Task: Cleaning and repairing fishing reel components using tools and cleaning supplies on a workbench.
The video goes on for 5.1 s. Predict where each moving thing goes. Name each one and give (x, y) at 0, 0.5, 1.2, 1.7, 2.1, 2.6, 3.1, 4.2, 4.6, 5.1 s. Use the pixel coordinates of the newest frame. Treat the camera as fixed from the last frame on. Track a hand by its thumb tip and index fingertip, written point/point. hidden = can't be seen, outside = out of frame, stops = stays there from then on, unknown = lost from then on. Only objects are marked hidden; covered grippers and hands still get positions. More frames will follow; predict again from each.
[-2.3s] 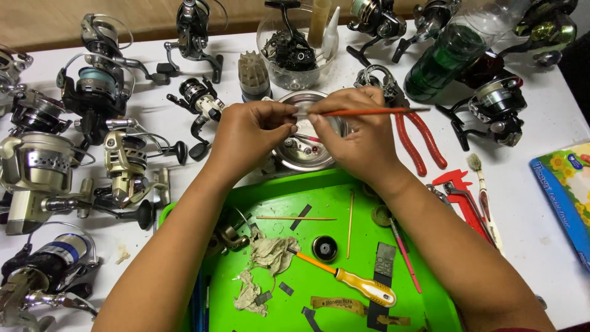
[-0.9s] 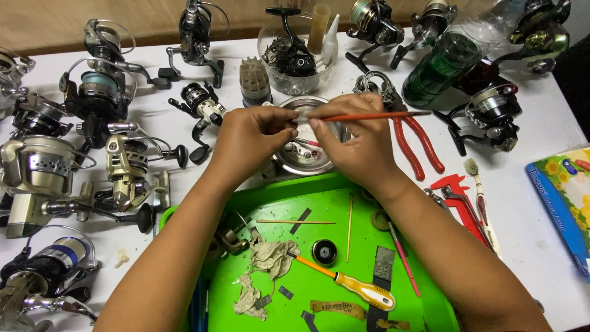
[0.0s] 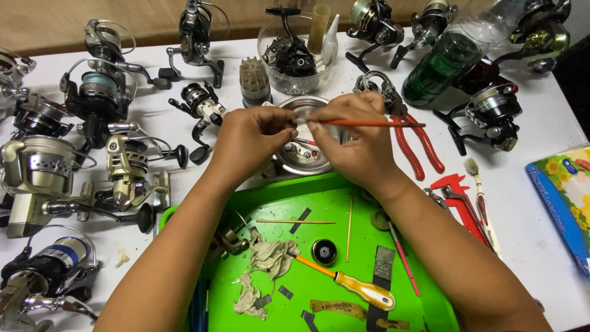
red-handled paintbrush: (364, 123) (367, 120) (366, 120) (366, 118) (363, 125) (364, 124) (366, 121) (345, 141) (330, 162) (330, 162)
left hand: (291, 135)/(296, 117) (288, 133)/(295, 114) (290, 134)/(295, 115) (289, 133)/(297, 114) (289, 134)/(297, 115) (289, 136)/(296, 118) (289, 136)/(296, 116) (282, 133)/(286, 114) (289, 124)/(296, 105) (264, 120)/(280, 109)
right hand: (310, 124)/(309, 121) (315, 121)/(313, 117) (313, 122)/(311, 117) (314, 122)/(312, 118) (313, 126)/(309, 122) (312, 125)/(308, 123) (315, 121)/(312, 119) (343, 150)/(336, 135) (376, 157)/(372, 133) (279, 253)/(279, 233)

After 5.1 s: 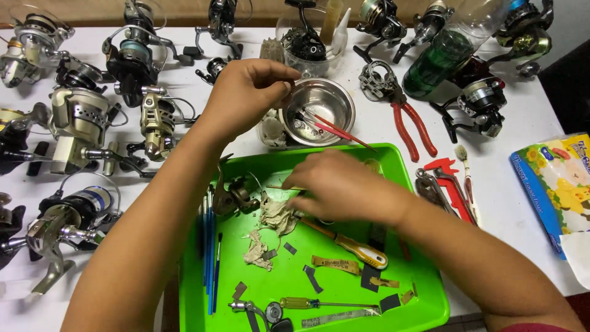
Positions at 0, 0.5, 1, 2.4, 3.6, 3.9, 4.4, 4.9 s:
large crumpled dirty tissue: (277, 215) (286, 194) (260, 229) (312, 99) (299, 124) (294, 128) (299, 126) (301, 127)
left hand: (284, 86)/(299, 78) (289, 100)/(293, 92) (286, 110)/(291, 102) (302, 125)/(302, 115) (297, 132)/(297, 111) (284, 128)/(293, 117) (290, 133)/(293, 120) (293, 134)/(297, 118)
right hand: (289, 205)/(289, 191) (304, 195)/(302, 195) (274, 219)/(265, 223) (323, 104)/(321, 99) (308, 121)/(302, 119) (301, 126)/(294, 112) (303, 120)/(300, 131) (301, 122)/(303, 136)

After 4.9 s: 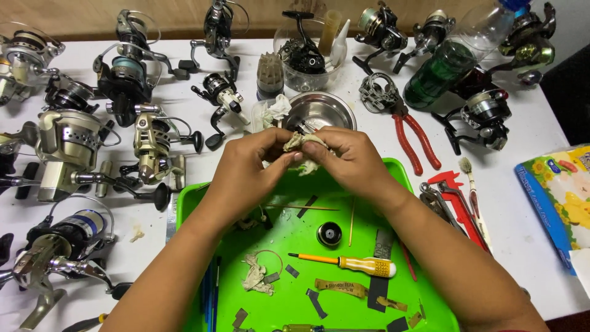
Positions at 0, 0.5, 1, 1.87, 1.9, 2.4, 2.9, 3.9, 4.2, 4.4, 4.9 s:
large crumpled dirty tissue: (302, 148) (295, 149) (293, 152) (298, 161) (298, 161) (294, 160) (288, 157) (296, 155) (294, 153) (291, 145) (291, 145)
left hand: (295, 155)/(298, 140) (287, 151)/(296, 143) (289, 153)/(292, 152) (295, 166)/(295, 166) (295, 166)/(295, 167) (297, 160)/(298, 161) (283, 149)/(290, 152) (298, 162)/(302, 130) (294, 157)/(297, 127) (290, 157)/(294, 128) (283, 154)/(298, 133)
right hand: (302, 144)/(304, 158) (299, 156)/(297, 158) (299, 155)/(300, 169) (306, 159)/(320, 176) (306, 159)/(321, 175) (304, 161)/(324, 180) (299, 163)/(302, 138) (306, 140)/(303, 129) (309, 144)/(299, 148) (302, 154)/(299, 143) (338, 131)/(334, 127)

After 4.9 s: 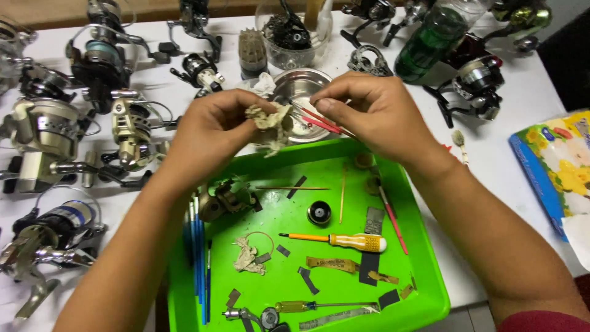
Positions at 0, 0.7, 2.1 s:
large crumpled dirty tissue: (271, 122) (260, 144) (305, 127)
left hand: (264, 131)/(278, 108) (248, 144)/(260, 136) (171, 48)/outside
right hand: (319, 105)/(315, 100) (293, 238)/(289, 231) (319, 138)/(309, 130)

